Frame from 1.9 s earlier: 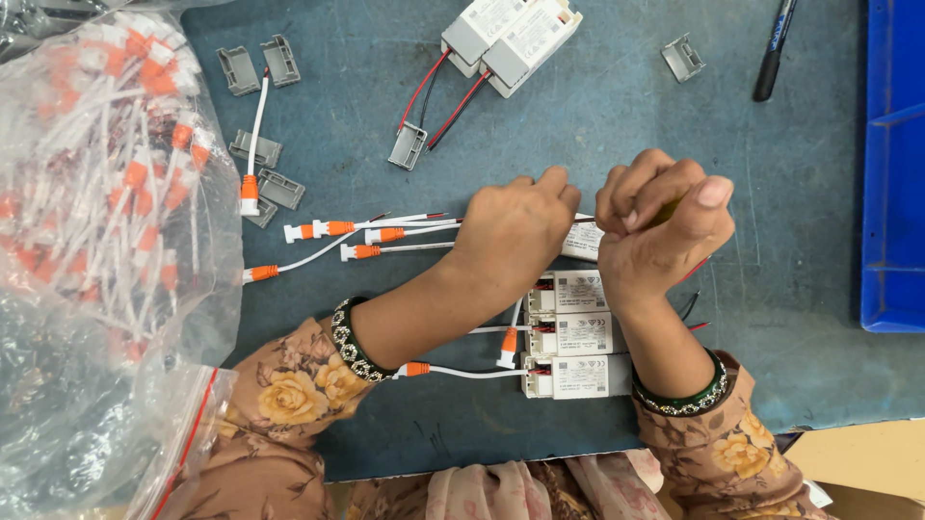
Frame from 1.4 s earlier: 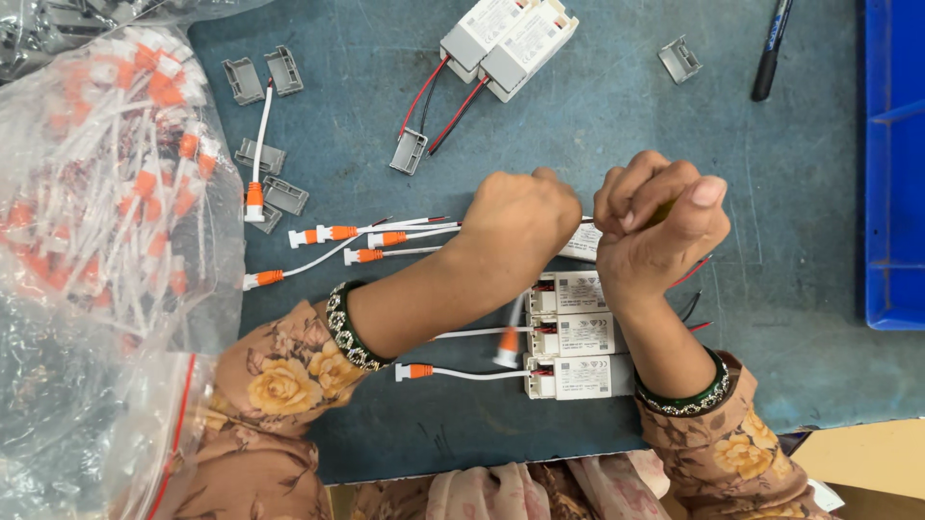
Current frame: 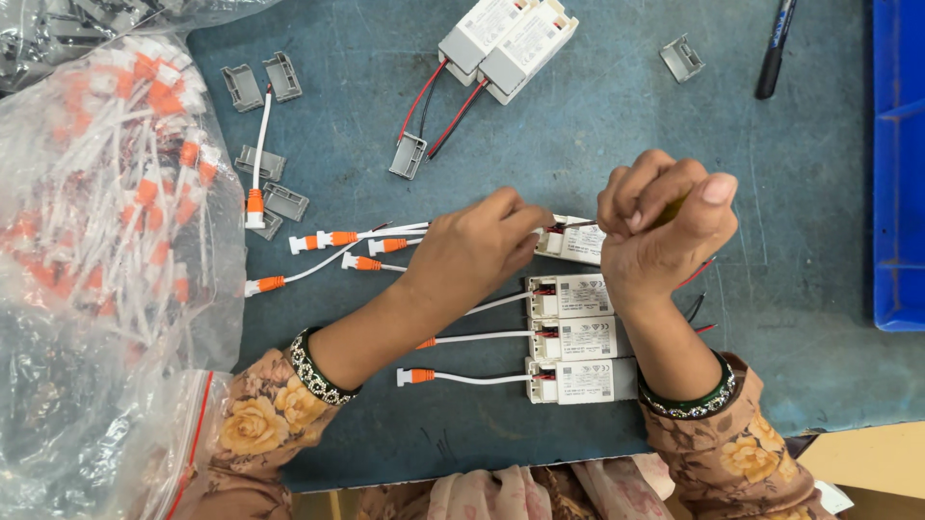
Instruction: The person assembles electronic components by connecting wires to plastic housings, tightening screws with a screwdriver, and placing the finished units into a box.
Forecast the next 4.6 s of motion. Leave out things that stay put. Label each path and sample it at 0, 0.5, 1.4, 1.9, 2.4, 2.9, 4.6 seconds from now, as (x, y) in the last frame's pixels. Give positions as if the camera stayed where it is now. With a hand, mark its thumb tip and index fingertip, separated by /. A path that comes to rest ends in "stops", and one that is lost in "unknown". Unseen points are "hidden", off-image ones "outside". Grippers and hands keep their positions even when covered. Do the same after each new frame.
yellow-handled screwdriver: (662, 214) (665, 223) (660, 221) (662, 226) (670, 217) (759, 160) (778, 236)
white cable with orange connector: hidden hidden hidden hidden (462, 238) (424, 233) (458, 214)
left hand: (536, 245)/(543, 224) (550, 241)/(542, 227) (549, 228)/(536, 222) (533, 246)/(542, 233) (538, 236)/(535, 228) (505, 257)/(511, 236) outside
right hand: (731, 189)/(648, 231) (728, 203)/(651, 236) (718, 200)/(648, 236) (723, 205)/(647, 240) (734, 194)/(657, 233) (857, 145)/(741, 185) (703, 287)/(711, 298)

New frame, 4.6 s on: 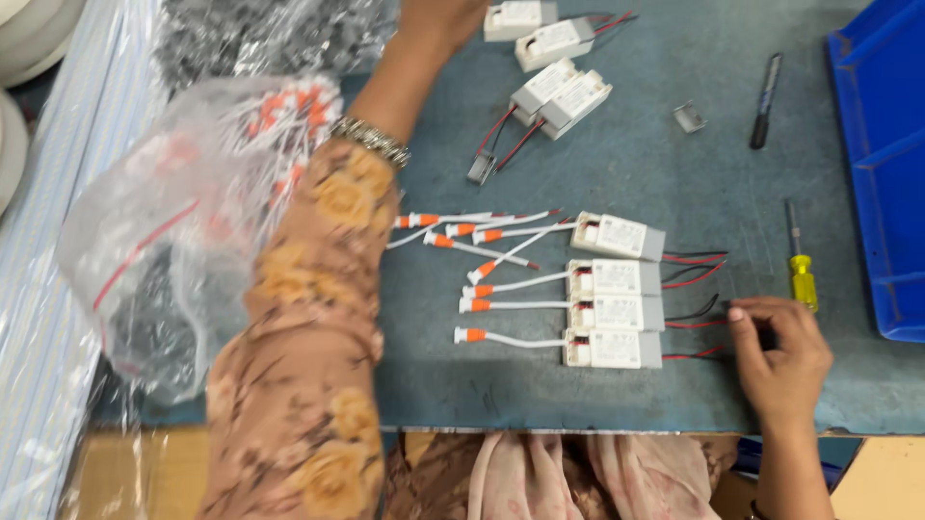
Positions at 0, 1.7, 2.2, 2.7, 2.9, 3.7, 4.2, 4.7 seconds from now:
handful of grey plastic end caps: hidden hidden hidden (426, 17) (454, 134) (454, 133) (398, 172) (398, 172)
grey plastic end cap: hidden hidden hidden hidden hidden hidden (544, 300) (600, 310)
right hand: (738, 306)/(745, 318) (735, 307)/(739, 315) (719, 299)/(723, 306) (756, 305)/(751, 314) (751, 307)/(748, 316) (773, 297)/(761, 310) (537, 314)/(554, 292) (622, 311)/(620, 298)

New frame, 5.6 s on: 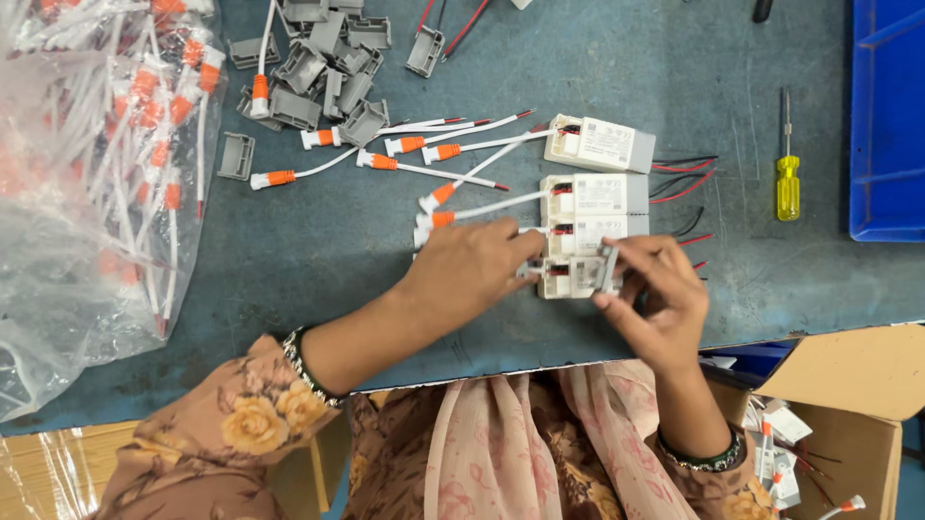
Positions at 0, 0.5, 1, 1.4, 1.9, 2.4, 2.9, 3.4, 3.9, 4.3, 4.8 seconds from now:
white LED driver with red and black wires: (581, 277) (581, 277) (597, 285) (598, 291) (599, 290) (618, 292) (612, 298) (617, 291) stops
white LED driver with red and black wires: (593, 235) (593, 235) (593, 235) (593, 235) (593, 235) (593, 235) (593, 235) (593, 235) (593, 235) (597, 209) (604, 221)
grey plastic end cap: (608, 270) (566, 270) (575, 287) stops
grey plastic end cap: hidden hidden hidden hidden hidden hidden hidden (565, 233) (581, 262) (578, 210) (581, 225)
left hand: (538, 285)/(530, 255) (522, 275)/(514, 256) (530, 277)/(526, 271) (532, 277)/(531, 271) (533, 277)/(534, 272) (548, 287)/(545, 283) (557, 301)/(552, 282) (548, 239)/(586, 218) (576, 279)/(565, 278) (517, 216)/(509, 200) (521, 233)/(511, 219)
right hand: (599, 295)/(615, 245) (577, 304)/(576, 247) (585, 318)/(581, 261) (583, 320)/(576, 267) (584, 320)/(582, 266) (568, 276)/(583, 238) (658, 222)/(634, 279) (614, 248)/(627, 219) (575, 294)/(589, 241) (587, 243)/(583, 189) (588, 252)/(580, 201)

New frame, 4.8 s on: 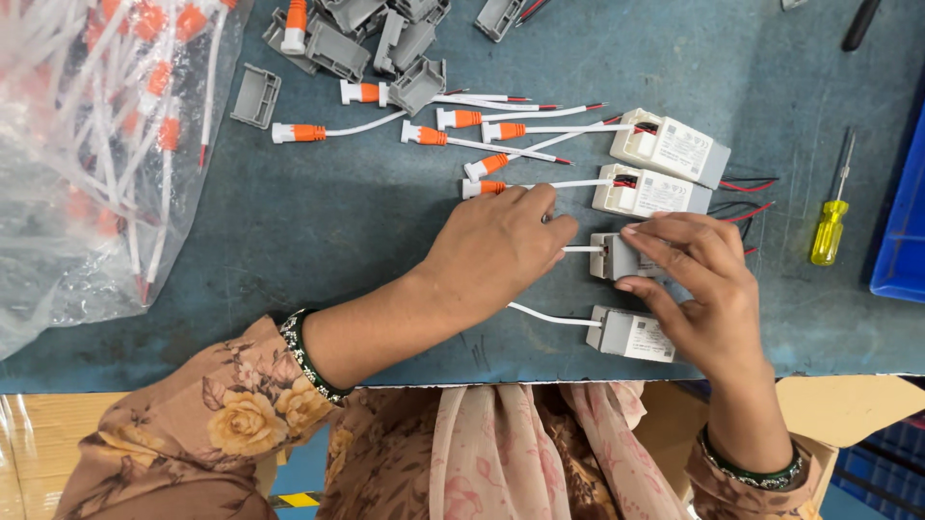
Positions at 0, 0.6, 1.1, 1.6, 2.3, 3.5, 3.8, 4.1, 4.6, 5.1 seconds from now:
white LED driver with red and black wires: (646, 256) (655, 249) (650, 248) (658, 250) (644, 286) stops
white LED driver with red and black wires: (652, 194) (652, 194) (652, 194) (652, 194) (652, 194) (649, 194) (649, 212) (648, 213) (644, 219) (652, 219)
grey plastic end cap: (622, 256) (623, 285) stops
grey plastic end cap: hidden hidden hidden hidden (572, 229) (679, 199) (645, 213) (629, 210) (623, 214) (626, 218)
left hand: (556, 252)/(549, 236) (562, 265)/(556, 246) (562, 263)/(558, 244) (564, 266)/(559, 244) (557, 151)/(608, 173) (598, 198)/(597, 175) (589, 208)/(586, 195) (589, 215)/(585, 198) (588, 214)/(584, 197) (594, 221)/(583, 200)
right hand: (620, 283)/(629, 232) (671, 243)/(683, 250) (712, 213)/(681, 287) (686, 199)/(659, 265) (586, 262)/(617, 211) (650, 223)/(679, 163) (633, 242)/(652, 185) (621, 238)/(641, 180) (607, 239)/(637, 196) (719, 131)/(688, 208)

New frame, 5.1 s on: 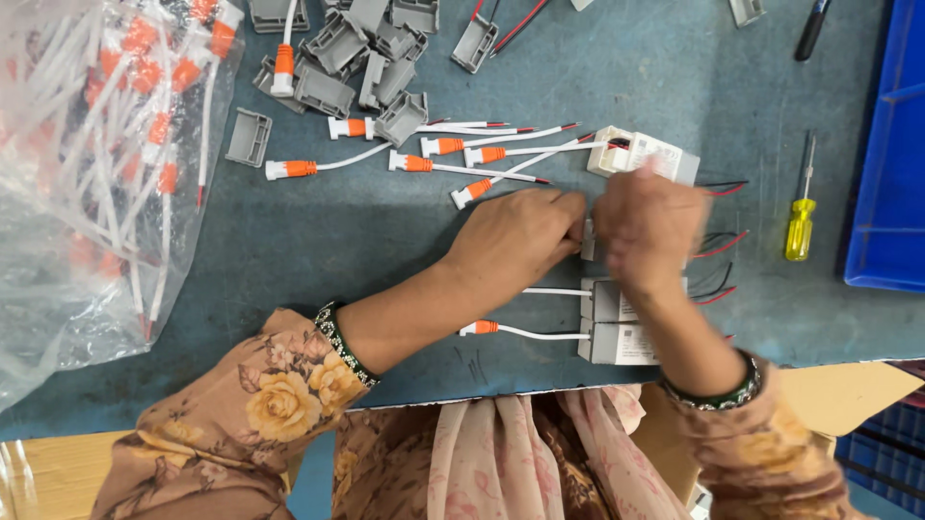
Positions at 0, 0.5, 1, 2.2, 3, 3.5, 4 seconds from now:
white LED driver with red and black wires: (633, 241) (639, 241) (638, 245) (646, 258) (646, 258) (646, 258) (653, 248)
grey plastic end cap: (609, 242) (612, 245) (616, 248) (616, 248) (616, 248) (616, 248) (628, 240)
grey plastic end cap: hidden hidden hidden hidden (586, 225) (568, 281) hidden
left hand: (581, 246)/(569, 227) (581, 252)/(566, 229) (577, 254)/(561, 220) (562, 184)/(573, 172) (583, 161)/(625, 163) (639, 220)/(640, 175) (584, 269)/(582, 248)
right hand: (683, 161)/(665, 229) (727, 102)/(686, 207) (822, 180)/(763, 260) (740, 199)/(719, 271) (593, 266)/(617, 208) (654, 202)/(667, 189) (651, 245)/(636, 205)

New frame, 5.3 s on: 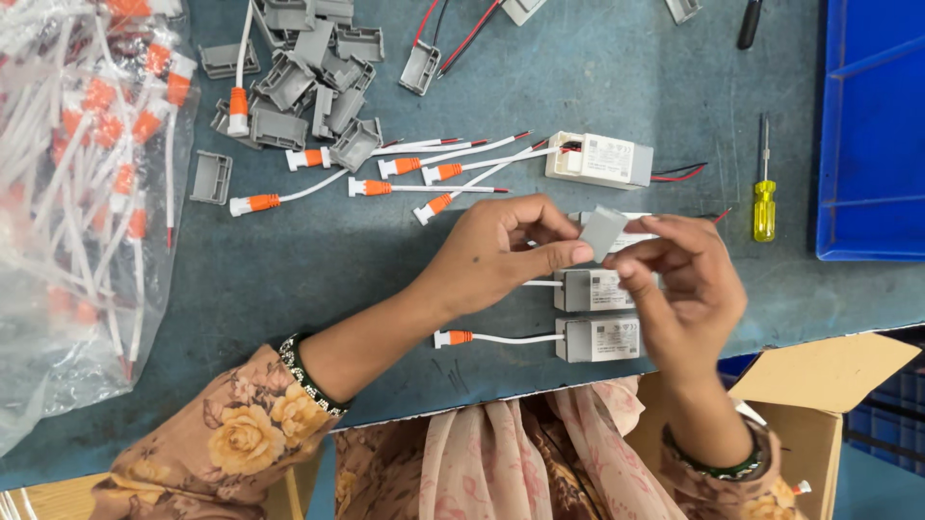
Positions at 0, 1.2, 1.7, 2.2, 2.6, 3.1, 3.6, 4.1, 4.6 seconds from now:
white LED driver with red and black wires: (600, 160) (602, 150) (603, 151) (603, 152) (596, 160) (636, 151) (636, 151) (630, 156) (637, 165)
white cable with orange connector: (486, 163) (498, 151) (506, 161) (508, 160) (502, 173) (535, 163) (538, 162) (533, 169) (544, 211)
grey plastic end cap: (601, 233) (613, 160) (580, 148) (579, 151) (569, 158) hidden hidden hidden (601, 175)
left hand: (584, 254)/(580, 247) (525, 170)/(531, 130) (512, 164)/(513, 156) (510, 163)/(511, 154) (504, 181)/(511, 165) (538, 171)/(536, 153) (540, 171)/(530, 159) (528, 180)/(526, 167) (550, 314)/(569, 239)
right hand: (627, 260)/(653, 221) (601, 189)/(616, 130) (579, 173)/(578, 120) (579, 174)/(576, 126) (572, 179)/(572, 129) outside/(650, 87) outside/(612, 80) outside/(645, 64) (833, 272)/(781, 317)

